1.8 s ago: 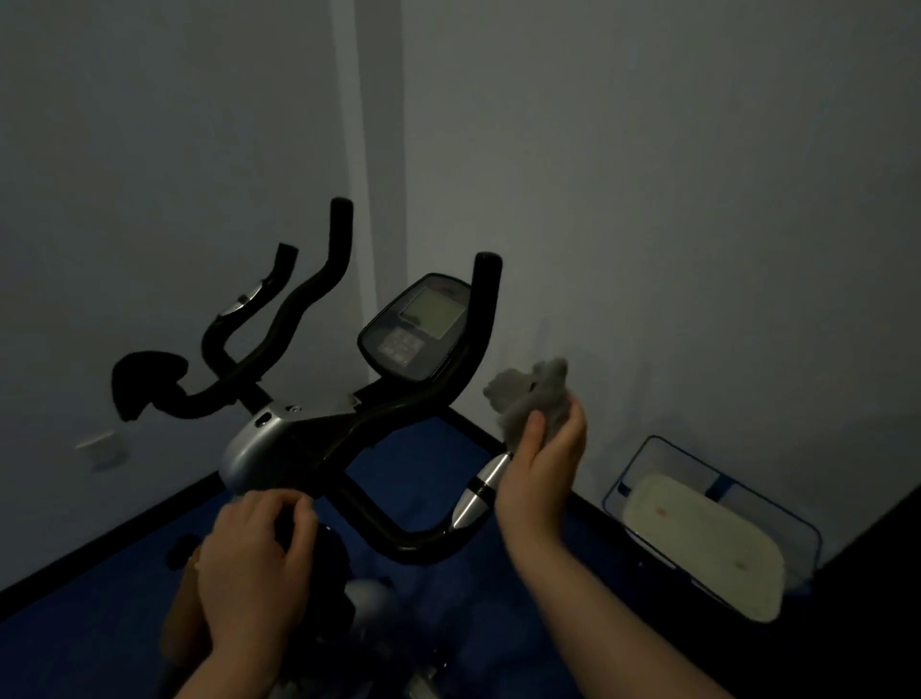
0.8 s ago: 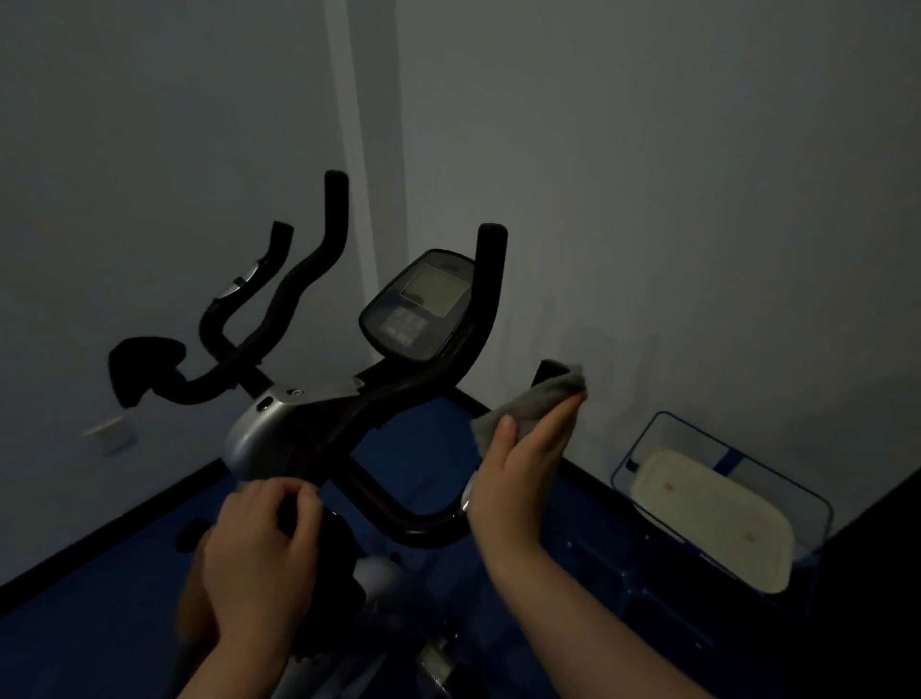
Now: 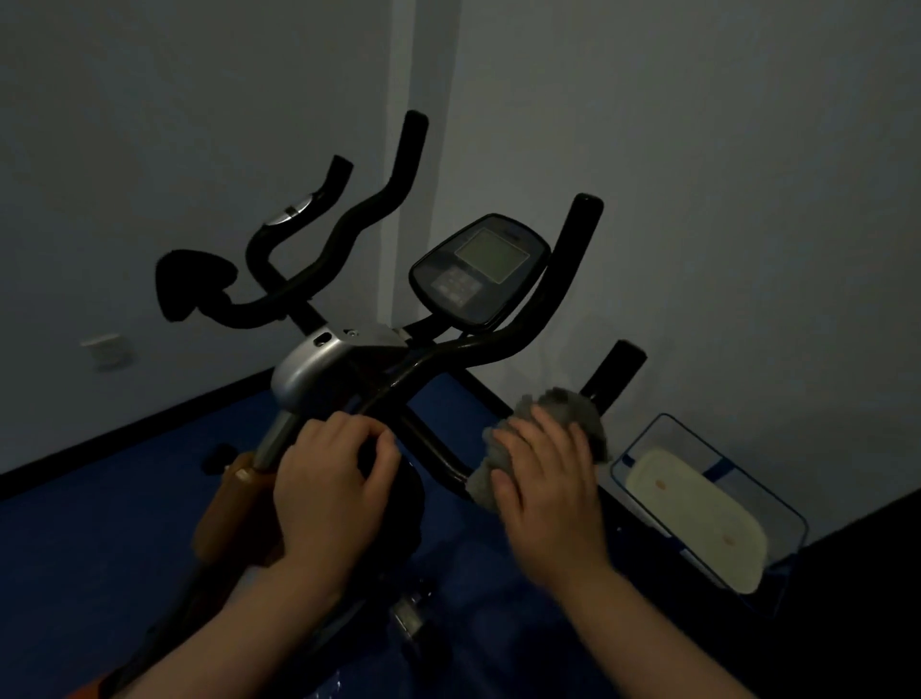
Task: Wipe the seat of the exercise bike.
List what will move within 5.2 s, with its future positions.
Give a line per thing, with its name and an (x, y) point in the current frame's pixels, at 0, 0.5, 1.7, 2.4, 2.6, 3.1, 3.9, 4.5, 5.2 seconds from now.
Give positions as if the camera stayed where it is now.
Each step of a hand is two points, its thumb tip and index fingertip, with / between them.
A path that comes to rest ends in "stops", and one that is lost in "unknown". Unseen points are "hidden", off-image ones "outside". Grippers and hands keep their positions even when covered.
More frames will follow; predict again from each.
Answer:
grey cleaning cloth: (535, 440) (501, 468) (448, 462) (574, 398) (571, 415) (530, 443) (509, 473) (578, 382) (435, 447)
left hand: (385, 435)/(383, 448) (383, 434)/(383, 445) (378, 433)/(376, 447) (382, 437)/(380, 447) (382, 434)/(381, 446) (423, 444)/(417, 453) (419, 445)/(410, 464) (417, 442)/(411, 459) (400, 433)/(396, 454)
right hand: (496, 460)/(491, 425) (469, 482)/(491, 476) (438, 474)/(430, 417) (557, 406)/(556, 394) (561, 412)/(557, 391) (518, 445)/(519, 433) (497, 467)/(494, 454) (576, 384)/(571, 379) (423, 448)/(434, 433)

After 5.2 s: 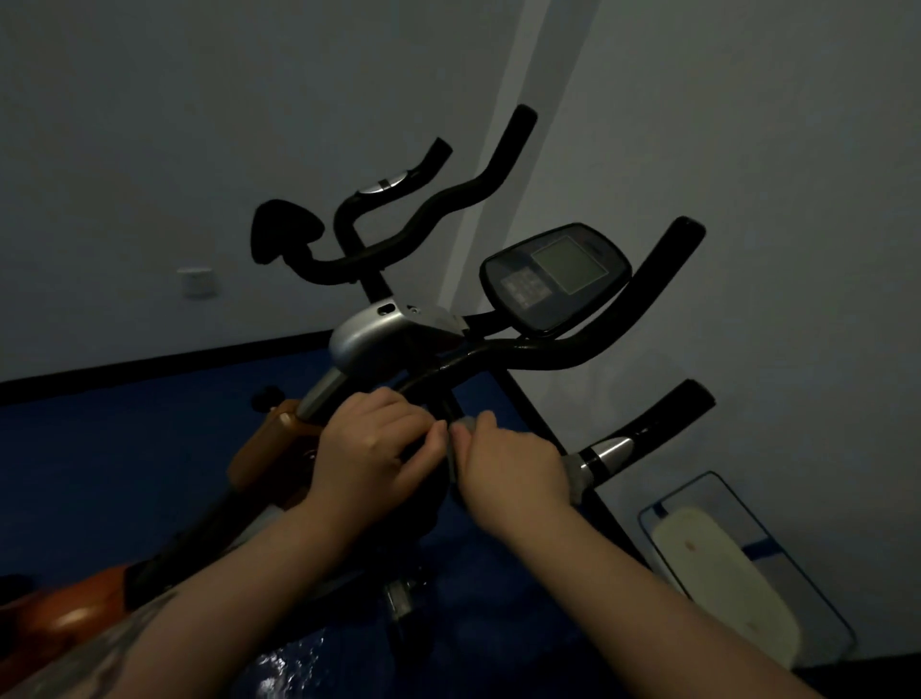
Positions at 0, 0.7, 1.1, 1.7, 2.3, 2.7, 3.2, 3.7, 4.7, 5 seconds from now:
grey cleaning cloth: (468, 440) (436, 414) (462, 438) (629, 428) (690, 365) (659, 432) (552, 462) (479, 465) (578, 453) (524, 450)
left hand: (439, 417)/(429, 436) (437, 418)/(429, 436) (436, 418)/(430, 436) (439, 420)/(433, 435) (441, 425)/(438, 439) (443, 428)/(440, 443) (441, 425)/(436, 440) (438, 417)/(430, 439) (435, 422)/(433, 435) (407, 404)/(402, 410)
right hand: (456, 437)/(470, 426) (449, 437)/(439, 406) (452, 440)/(461, 405) (622, 420)/(623, 402) (642, 387)/(696, 350) (629, 440)/(709, 421) (522, 492)/(537, 445) (474, 468)/(484, 439) (572, 457)/(584, 434) (523, 443)/(521, 422)

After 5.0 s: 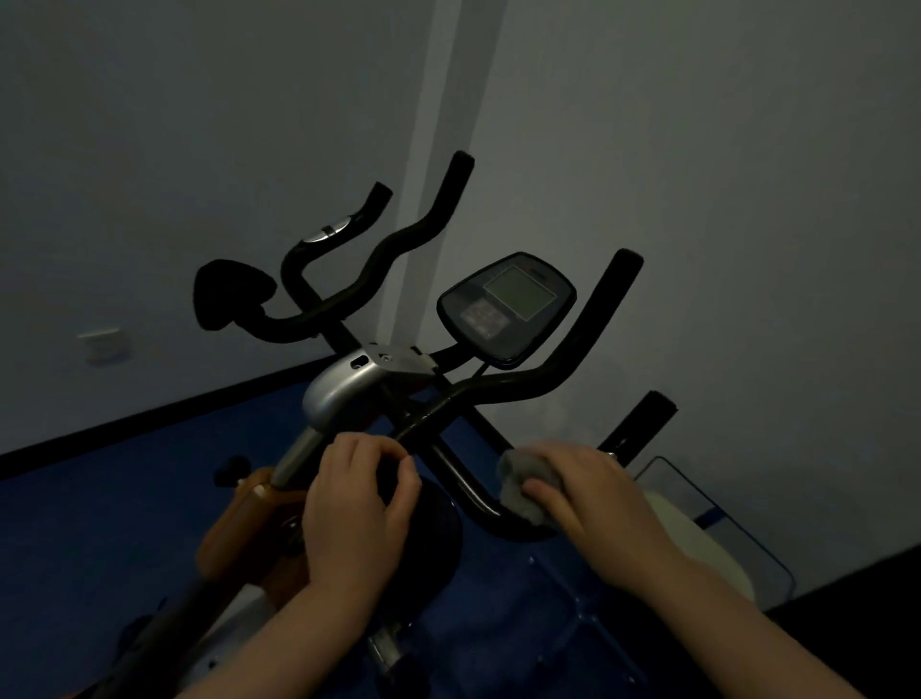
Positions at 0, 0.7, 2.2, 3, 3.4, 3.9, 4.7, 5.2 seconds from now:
grey cleaning cloth: (525, 483) (405, 403) (404, 419) (449, 379) (418, 389) (491, 379) (483, 374) (404, 420)
left hand: (408, 459)/(403, 465) (367, 456)/(367, 489) (379, 465)/(386, 482) (409, 459)/(418, 452) (410, 455)/(414, 450) (409, 457)/(413, 458) (394, 446)/(391, 456) (368, 448)/(379, 463)
right hand: (524, 476)/(516, 456) (425, 416)/(402, 401) (427, 431)/(401, 422) (455, 405)/(441, 379) (433, 413)/(413, 394) (494, 385)/(473, 368) (489, 370)/(472, 355) (431, 461)/(391, 443)

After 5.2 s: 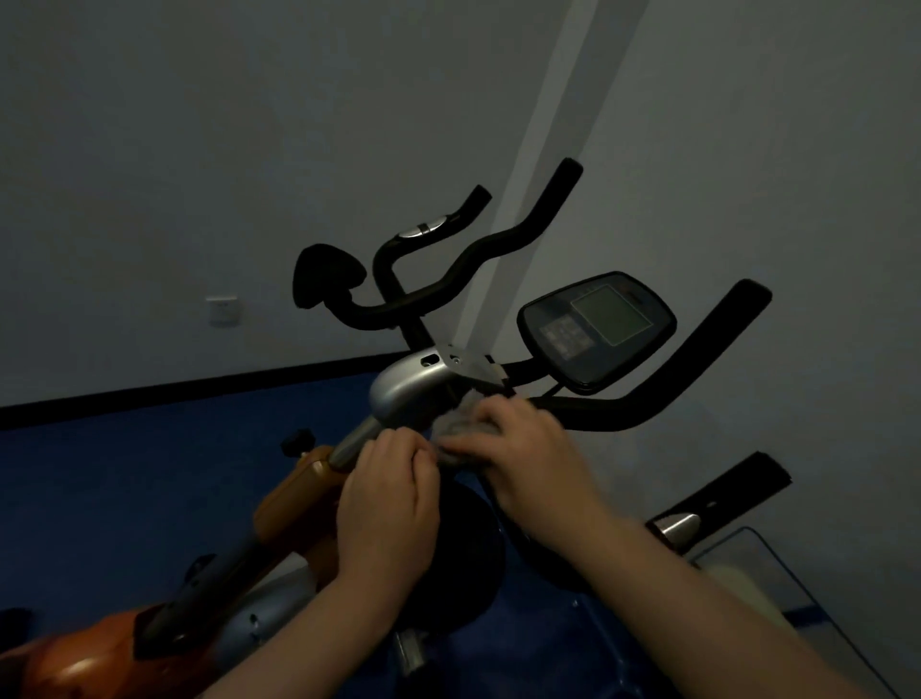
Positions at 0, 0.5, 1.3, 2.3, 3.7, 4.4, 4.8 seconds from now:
grey cleaning cloth: (463, 427) (554, 406) (531, 383) (559, 376) (539, 381) (541, 385) (545, 401)
left hand: (422, 449)/(430, 466) (438, 443)/(449, 458) (486, 410)/(500, 409) (503, 416)/(506, 410) (498, 416)/(502, 417) (476, 410)/(497, 408) (483, 416)/(500, 410)
right hand: (485, 476)/(447, 448) (578, 430)/(556, 420) (539, 402)/(524, 372) (566, 393)/(550, 363) (548, 400)/(529, 372) (553, 411)/(536, 384) (555, 433)/(536, 401)

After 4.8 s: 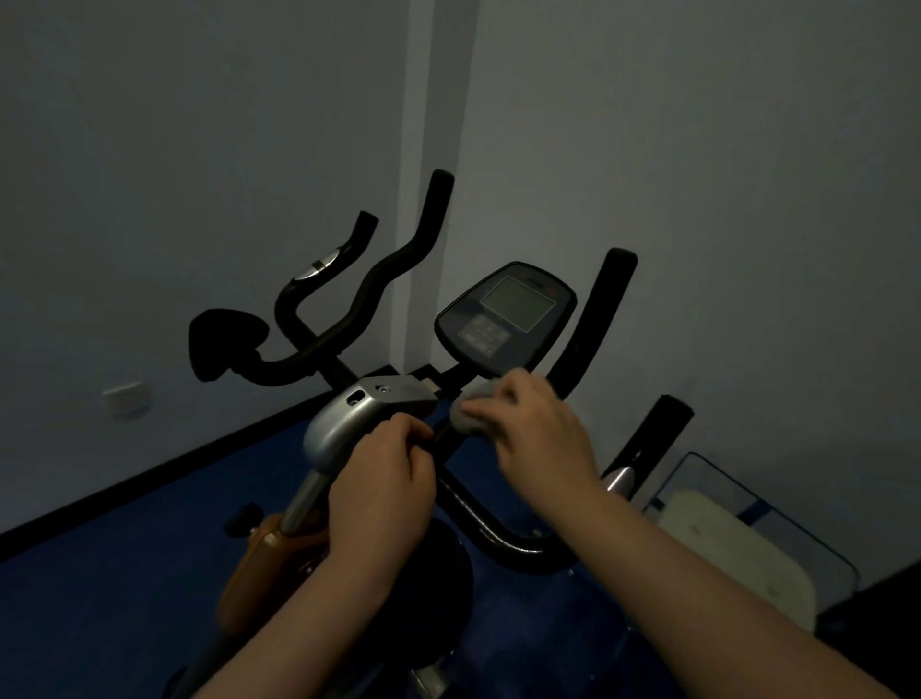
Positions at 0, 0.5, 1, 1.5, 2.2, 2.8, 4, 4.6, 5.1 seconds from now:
grey cleaning cloth: (473, 405) (540, 385) (502, 398) (453, 419) (595, 373) (590, 321) (592, 338) (565, 362) (551, 380)
left hand: (418, 439)/(433, 428) (420, 440)/(437, 427) (394, 482)/(403, 465) (393, 489)/(390, 477) (461, 426)/(469, 411) (496, 389)/(512, 383) (470, 396)/(496, 386) (456, 394)/(478, 383) (461, 391)/(483, 384)
right hand: (492, 432)/(465, 408) (547, 401)/(528, 375) (494, 398)/(491, 375) (442, 429)/(431, 407) (588, 366)/(591, 339) (586, 326)/(585, 313) (584, 347)/(593, 329) (559, 361)/(555, 344) (538, 397)/(533, 362)

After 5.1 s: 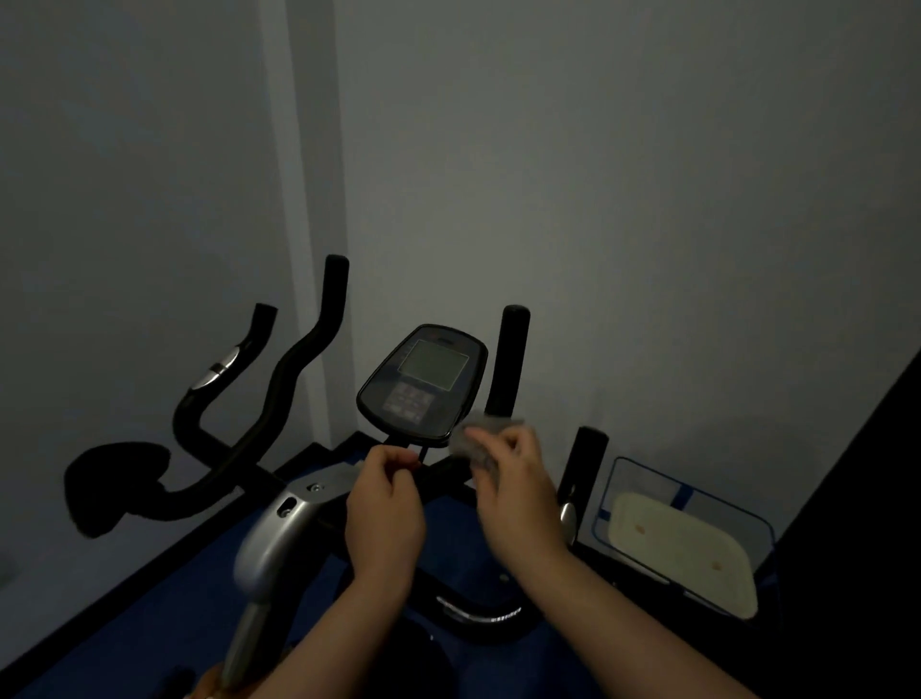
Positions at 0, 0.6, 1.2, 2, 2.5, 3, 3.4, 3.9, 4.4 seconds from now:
grey cleaning cloth: (481, 438) (573, 339) (530, 325) (536, 405) (562, 360) (512, 369) (477, 422) (493, 417) (431, 476)
left hand: (398, 471)/(418, 459) (490, 378)/(508, 361) (488, 380)/(493, 373) (480, 393)/(490, 392) (481, 401)/(494, 401) (450, 461)/(463, 441) (422, 510)/(411, 458) (406, 517)/(402, 467) (396, 529)/(390, 487)
right hand: (473, 458)/(461, 425) (564, 334)/(564, 321) (529, 341)/(521, 318) (525, 414)/(525, 400) (545, 354)/(548, 339) (506, 369)/(511, 358) (470, 421)/(466, 413) (480, 409)/(476, 400) (421, 483)/(415, 471)

